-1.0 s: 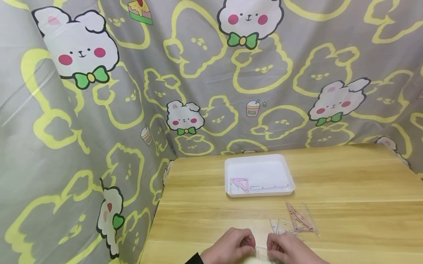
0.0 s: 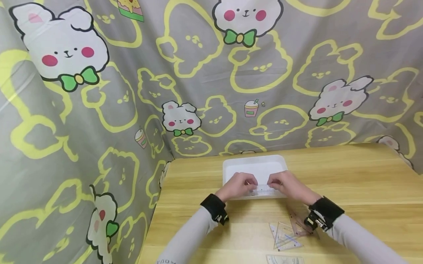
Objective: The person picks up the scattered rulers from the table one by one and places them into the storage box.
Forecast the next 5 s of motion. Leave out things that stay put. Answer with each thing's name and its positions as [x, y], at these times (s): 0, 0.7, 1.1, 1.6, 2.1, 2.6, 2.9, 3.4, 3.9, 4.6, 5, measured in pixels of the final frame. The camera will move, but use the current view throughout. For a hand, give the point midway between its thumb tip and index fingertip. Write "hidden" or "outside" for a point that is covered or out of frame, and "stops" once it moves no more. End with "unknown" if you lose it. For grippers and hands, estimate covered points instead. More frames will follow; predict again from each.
clear straight ruler: [262, 188] [267, 179] stops
pale blue clear set square: [286, 236] [286, 236] [286, 236] [286, 236] [286, 236] [286, 236] [286, 236] [286, 234] [287, 232] [283, 227] [279, 209]
left hand: [262, 188] [263, 179] [263, 180] [263, 181] [261, 177] [269, 191] [284, 213] [292, 237] [292, 237] [286, 224] [280, 207]
right hand: [274, 187] [284, 176] [284, 178] [283, 179] [287, 180] [292, 198] [291, 224] [293, 237] [294, 237] [292, 234] [286, 212]

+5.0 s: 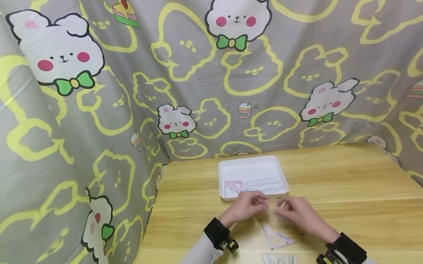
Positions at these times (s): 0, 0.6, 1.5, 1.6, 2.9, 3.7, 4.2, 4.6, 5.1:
pale blue clear set square: [272, 208] [271, 183] [265, 169] stops
left hand: [274, 205] [270, 178] [265, 163] [264, 162] [257, 161] [261, 163] [295, 205] [304, 221] [304, 225]
right hand: [280, 210] [280, 182] [275, 166] [274, 167] [278, 170] [293, 181] [303, 213] [302, 216] [301, 212]

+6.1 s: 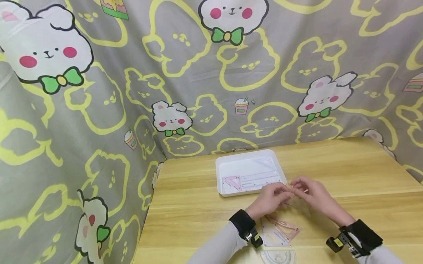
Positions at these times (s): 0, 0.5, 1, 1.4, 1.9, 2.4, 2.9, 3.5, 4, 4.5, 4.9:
colorless clear set square: [291, 194] [272, 179] [260, 171] [257, 169] [257, 169] [257, 168] [259, 168] stops
pink set square: [286, 230] [286, 230] [286, 230] [286, 230] [286, 230] [286, 230] [286, 230] [286, 230] [285, 227] [283, 227] [279, 216]
left hand: [296, 195] [271, 175] [260, 168] [256, 165] [255, 164] [254, 161] [254, 160] [281, 214] [288, 231] [285, 225] [280, 215]
right hand: [296, 189] [281, 182] [272, 171] [269, 168] [267, 169] [268, 171] [270, 172] [284, 220] [292, 234] [291, 229] [288, 214]

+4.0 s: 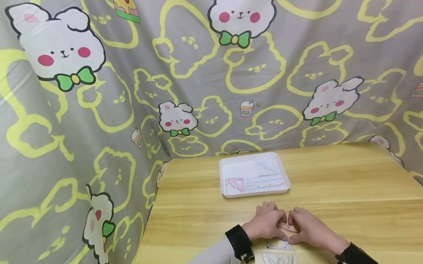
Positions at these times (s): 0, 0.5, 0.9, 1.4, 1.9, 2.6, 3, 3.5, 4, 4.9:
pink set square: [288, 229] [287, 229] [283, 218] [269, 190] [256, 174] [250, 169] [250, 169] [252, 171] [253, 171] [248, 171]
left hand: [292, 234] [289, 228] [283, 217] [267, 192] [255, 175] [249, 169] [250, 170] [250, 170] [253, 173] [280, 240]
right hand: [295, 236] [294, 232] [291, 217] [279, 186] [266, 169] [260, 163] [260, 164] [264, 163] [265, 170] [280, 239]

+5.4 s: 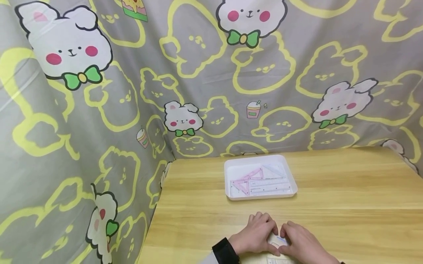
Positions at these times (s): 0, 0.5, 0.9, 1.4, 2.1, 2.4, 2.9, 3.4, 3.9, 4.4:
blue-marked clear set square: [278, 241] [274, 237] [269, 219] [259, 189] [250, 175] [249, 171] [246, 169] [245, 169] [243, 169] [241, 168]
left hand: [284, 247] [277, 236] [268, 215] [258, 190] [249, 170] [247, 165] [246, 164] [245, 164] [243, 166] [245, 173]
right hand: [285, 247] [283, 236] [279, 214] [273, 188] [264, 168] [263, 167] [256, 169] [255, 174] [252, 175] [252, 176]

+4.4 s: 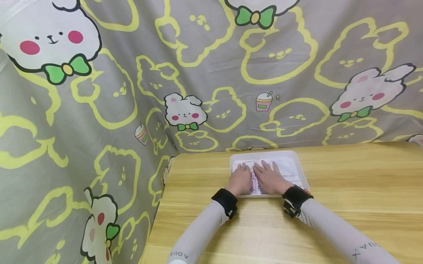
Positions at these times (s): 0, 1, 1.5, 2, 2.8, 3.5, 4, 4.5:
clear protractor: outside outside outside outside outside [276, 226] [262, 179] [260, 165]
left hand: [253, 171] [256, 176] [260, 184] [291, 257] outside [270, 216] [256, 174] [255, 165]

